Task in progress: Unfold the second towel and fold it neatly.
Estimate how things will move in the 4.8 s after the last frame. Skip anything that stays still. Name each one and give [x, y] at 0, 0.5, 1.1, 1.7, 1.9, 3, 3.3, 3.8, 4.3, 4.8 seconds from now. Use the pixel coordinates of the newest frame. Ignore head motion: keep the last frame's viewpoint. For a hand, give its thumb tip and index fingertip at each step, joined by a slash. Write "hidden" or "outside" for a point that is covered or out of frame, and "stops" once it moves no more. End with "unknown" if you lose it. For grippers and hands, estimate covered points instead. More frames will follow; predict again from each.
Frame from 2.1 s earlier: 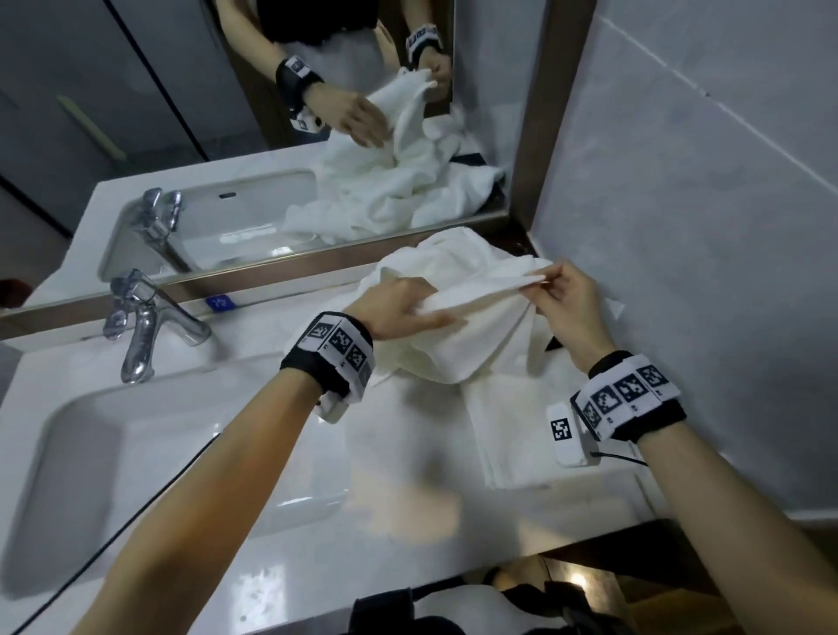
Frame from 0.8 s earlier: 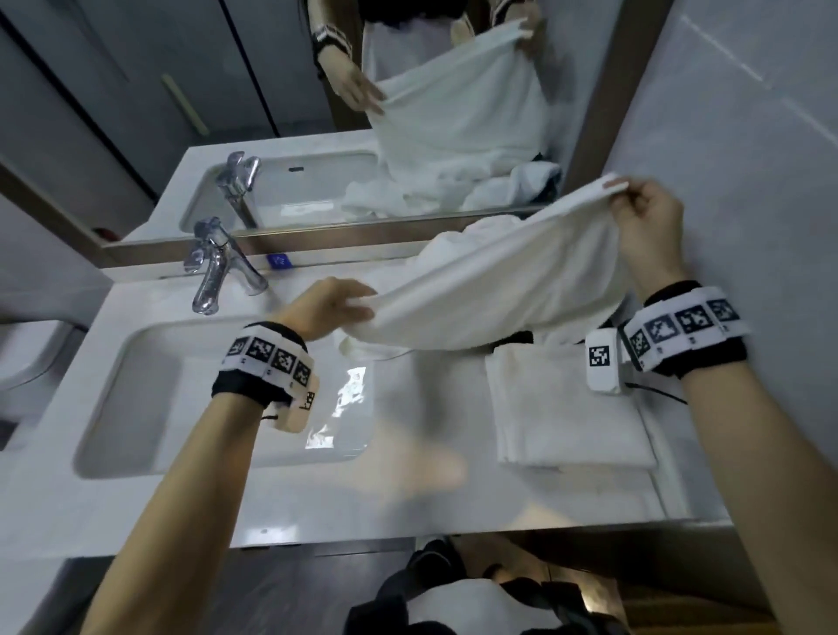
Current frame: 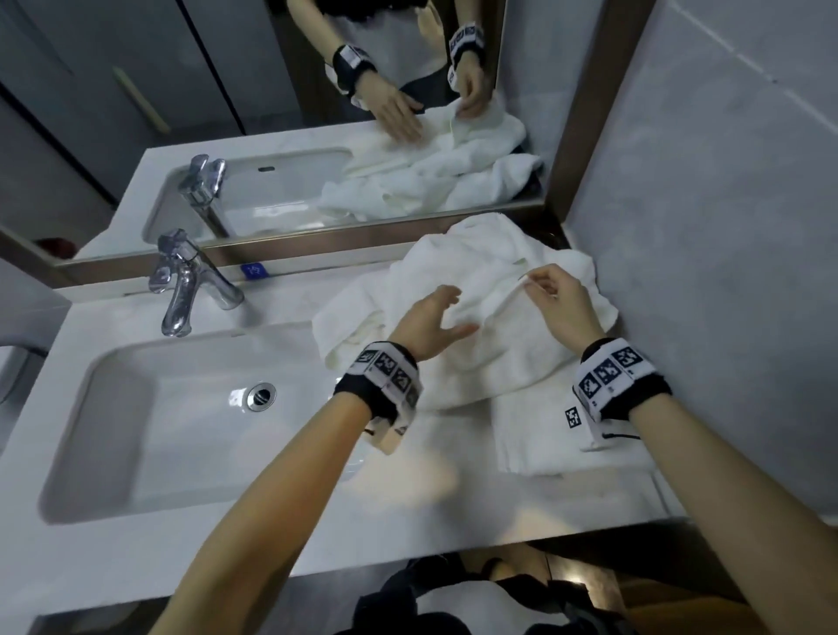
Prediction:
white towel: [465, 334] [482, 325] [464, 297] [390, 282] [403, 271] [428, 306] [426, 307] [414, 258] [424, 237] [435, 316]
left hand: [475, 329]/[454, 295] [516, 303]/[508, 290] [462, 230]/[460, 240] [316, 193]/[314, 216] [306, 194]/[305, 219] [316, 247]/[322, 263] [320, 255]/[322, 268] [274, 192]/[286, 198] [243, 182]/[248, 178] [290, 278]/[296, 290]
right hand: [527, 283]/[525, 279] [538, 315]/[545, 310] [521, 290]/[549, 306] [515, 283]/[519, 281] [543, 253]/[548, 253] [531, 299]/[547, 303] [534, 290]/[538, 296] [590, 170]/[594, 182] [626, 120]/[637, 104] [548, 216]/[561, 241]

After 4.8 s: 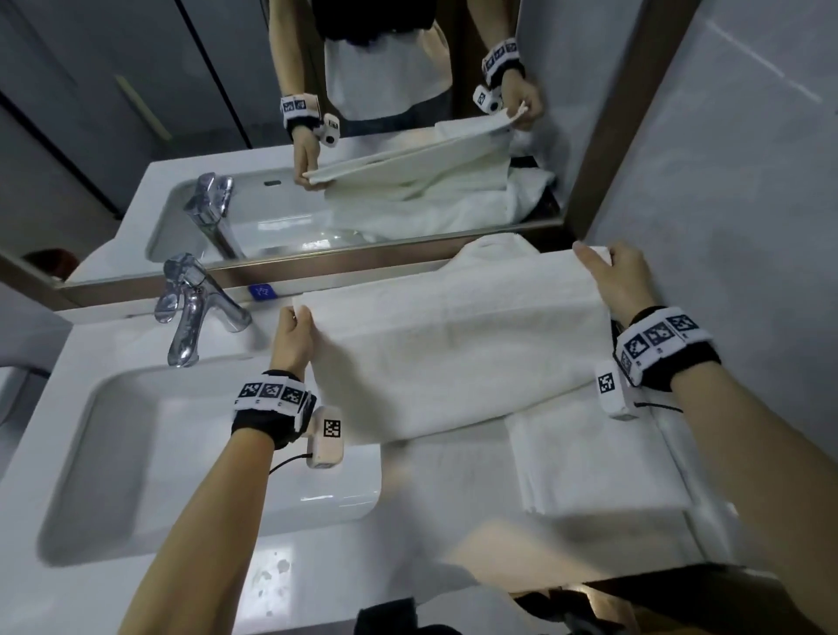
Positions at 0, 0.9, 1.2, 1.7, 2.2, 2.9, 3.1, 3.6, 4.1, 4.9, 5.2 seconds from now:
white towel: [456, 347] [459, 348] [461, 342] [477, 300] [482, 350] [497, 358] [493, 373] [491, 389] [494, 397] [478, 349] [467, 324]
left hand: [303, 305]/[310, 318] [340, 342]/[347, 353] [332, 325]/[330, 334] [332, 308]/[339, 283] [374, 380]/[372, 389] [328, 350]/[323, 375] [335, 365]/[334, 387] [375, 479]/[352, 477] [348, 498]/[355, 498] [323, 336]/[327, 352] [325, 295]/[327, 313]
right hand: [576, 244]/[590, 270] [566, 316]/[569, 323] [592, 295]/[589, 287] [625, 257]/[614, 243] [607, 340]/[605, 373] [652, 310]/[643, 313] [642, 324]/[639, 334] [632, 441]/[659, 440] [689, 476]/[656, 456] [627, 291]/[625, 301] [596, 247]/[597, 256]

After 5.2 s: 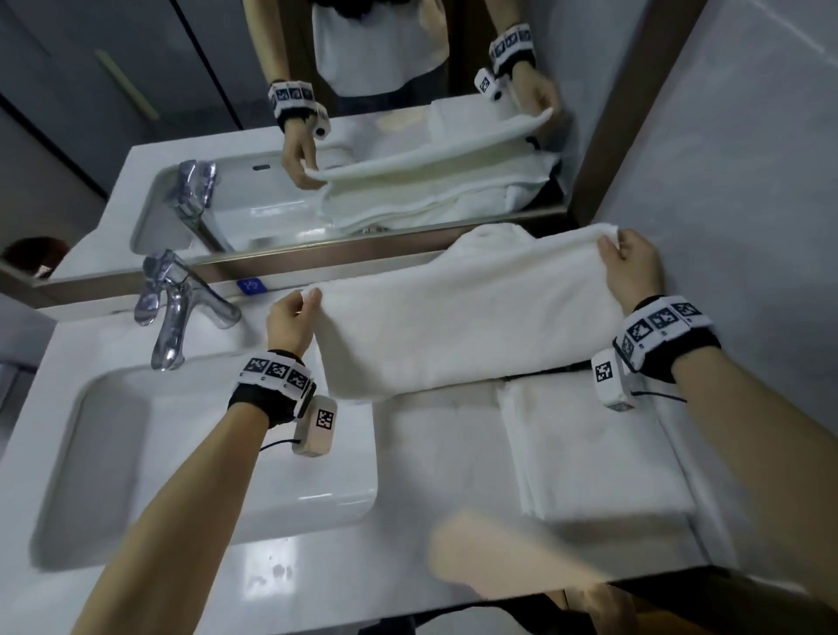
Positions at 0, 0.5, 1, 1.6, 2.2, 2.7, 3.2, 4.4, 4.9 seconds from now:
white towel: [465, 321] [460, 321] [467, 324] [505, 381] [500, 446] [505, 475] [505, 475] [506, 455] [464, 476]
left hand: [315, 291]/[318, 310] [347, 291]/[333, 292] [337, 278]/[331, 292] [348, 370]/[347, 376] [316, 448]/[301, 446] [319, 554]/[333, 543] [415, 543]/[420, 514] [503, 516]/[472, 412] [386, 453]/[345, 412]
right hand: [602, 239]/[603, 248] [566, 251]/[579, 249] [570, 242]/[576, 247] [651, 258]/[637, 265] [642, 372]/[659, 366] [680, 474]/[648, 469] [638, 481]/[626, 468] [621, 451]/[629, 439] [504, 467]/[484, 408]

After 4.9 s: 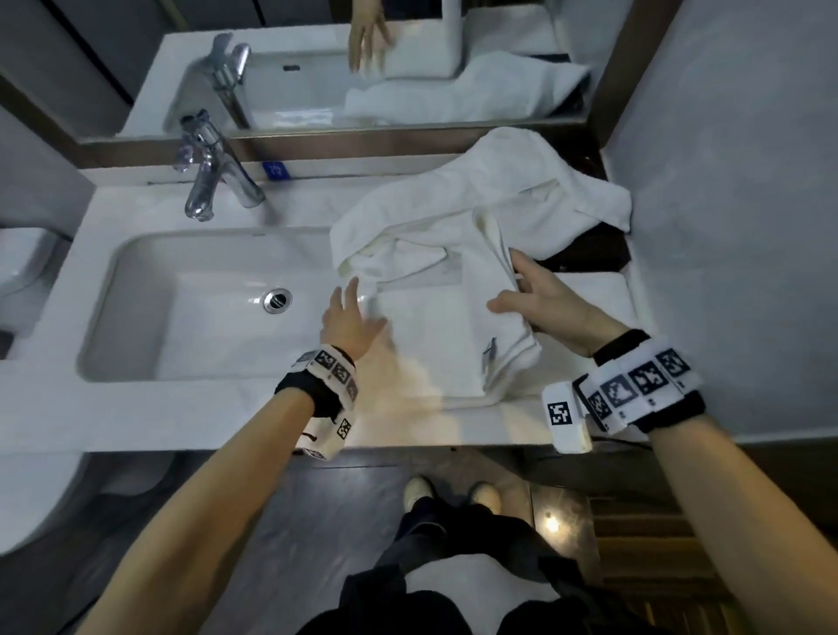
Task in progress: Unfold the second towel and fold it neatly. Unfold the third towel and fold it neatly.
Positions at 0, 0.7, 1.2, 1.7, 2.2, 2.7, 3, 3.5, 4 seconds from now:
white towel: [452, 327] [403, 344] [411, 342] [449, 303] [585, 307] [582, 314] [574, 325] stops
left hand: [386, 317]/[353, 280] [332, 309]/[360, 333] [354, 322]/[350, 327] [378, 278]/[383, 278] [516, 288]/[512, 290] [576, 304]/[565, 262] [568, 329]/[556, 282] [555, 314]/[554, 280] [441, 207]/[441, 185]
right hand: [486, 301]/[476, 255] [362, 353]/[354, 324] [463, 320]/[477, 302] [487, 301]/[503, 291] [641, 306]/[665, 286] [606, 296]/[618, 258] [592, 310]/[605, 274] [591, 301]/[599, 271] [583, 212]/[597, 179]

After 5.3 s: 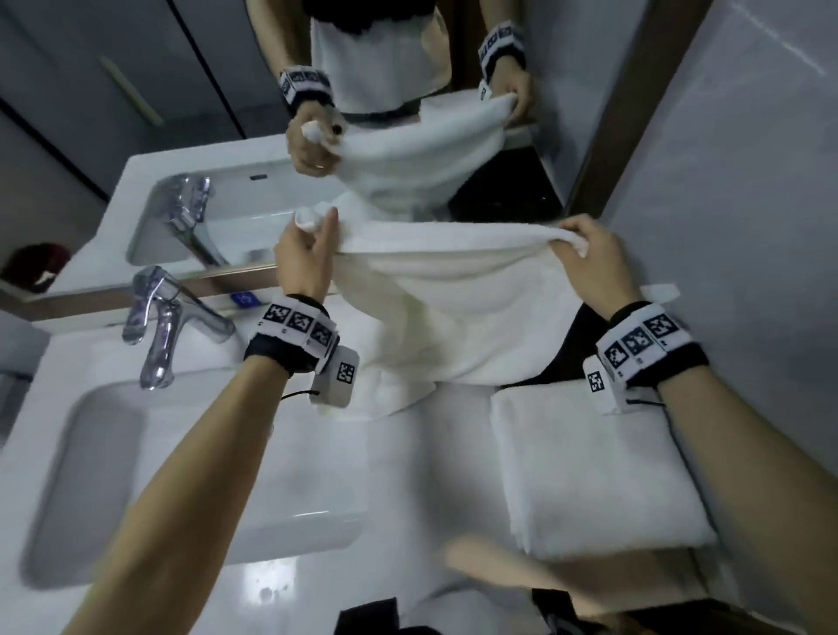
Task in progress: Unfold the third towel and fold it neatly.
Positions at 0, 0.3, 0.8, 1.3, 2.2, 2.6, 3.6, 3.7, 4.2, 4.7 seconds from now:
white towel with red logo: [445, 304] [401, 313] [402, 328] [403, 337] [430, 327] [429, 398] [469, 463] [466, 464] [446, 439] [365, 435]
left hand: [333, 211]/[329, 235] [248, 284]/[267, 287] [318, 328]/[319, 327] [410, 397]/[409, 369] [399, 338]/[398, 309] [405, 336]/[418, 300] [447, 444]/[441, 431] [450, 446]/[443, 432] [412, 428]/[397, 454] [338, 349]/[343, 341]
right hand: [556, 240]/[549, 235] [480, 226]/[481, 221] [486, 252]/[480, 245] [486, 309]/[479, 295] [441, 384]/[430, 298] [460, 349]/[461, 339] [455, 440]/[464, 446] [452, 439]/[461, 446] [429, 432]/[425, 425] [378, 400]/[391, 375]

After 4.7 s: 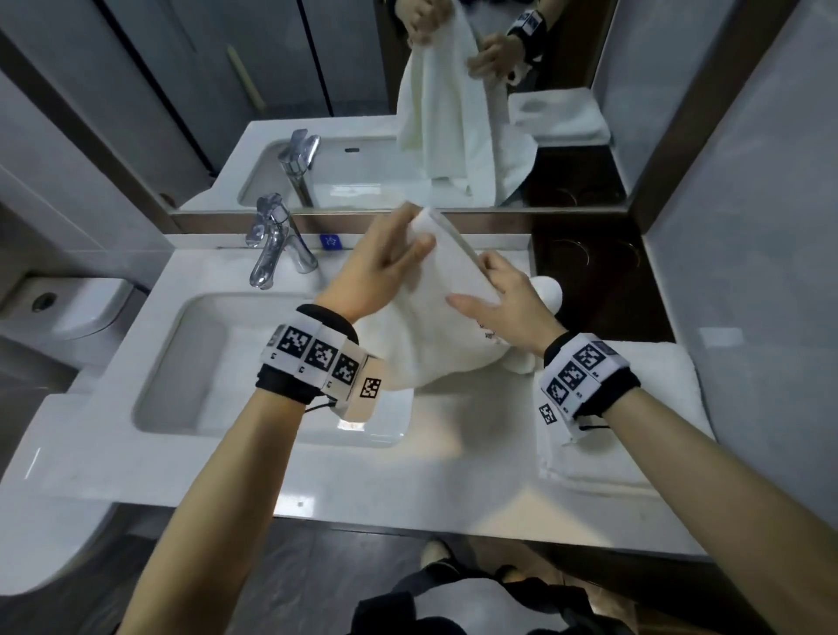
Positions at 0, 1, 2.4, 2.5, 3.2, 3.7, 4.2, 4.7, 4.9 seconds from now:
white towel with red logo: [439, 308] [387, 250] [542, 155] [542, 158] [517, 293] [510, 300] [514, 302] [514, 295] [512, 302]
left hand: [430, 235]/[432, 236] [265, 110]/[267, 127] [362, 117]/[367, 135] [357, 103]/[362, 122] [408, 229]/[409, 244] [421, 268]/[413, 277] [414, 307]/[414, 314] [405, 295]/[393, 300] [421, 333]/[411, 344]
right hand: [448, 296]/[459, 285] [507, 282]/[502, 278] [730, 47]/[742, 34] [744, 26]/[757, 12] [608, 212]/[617, 223] [595, 265]/[605, 274] [614, 293]/[624, 316] [631, 272]/[629, 283] [626, 302]/[633, 320]

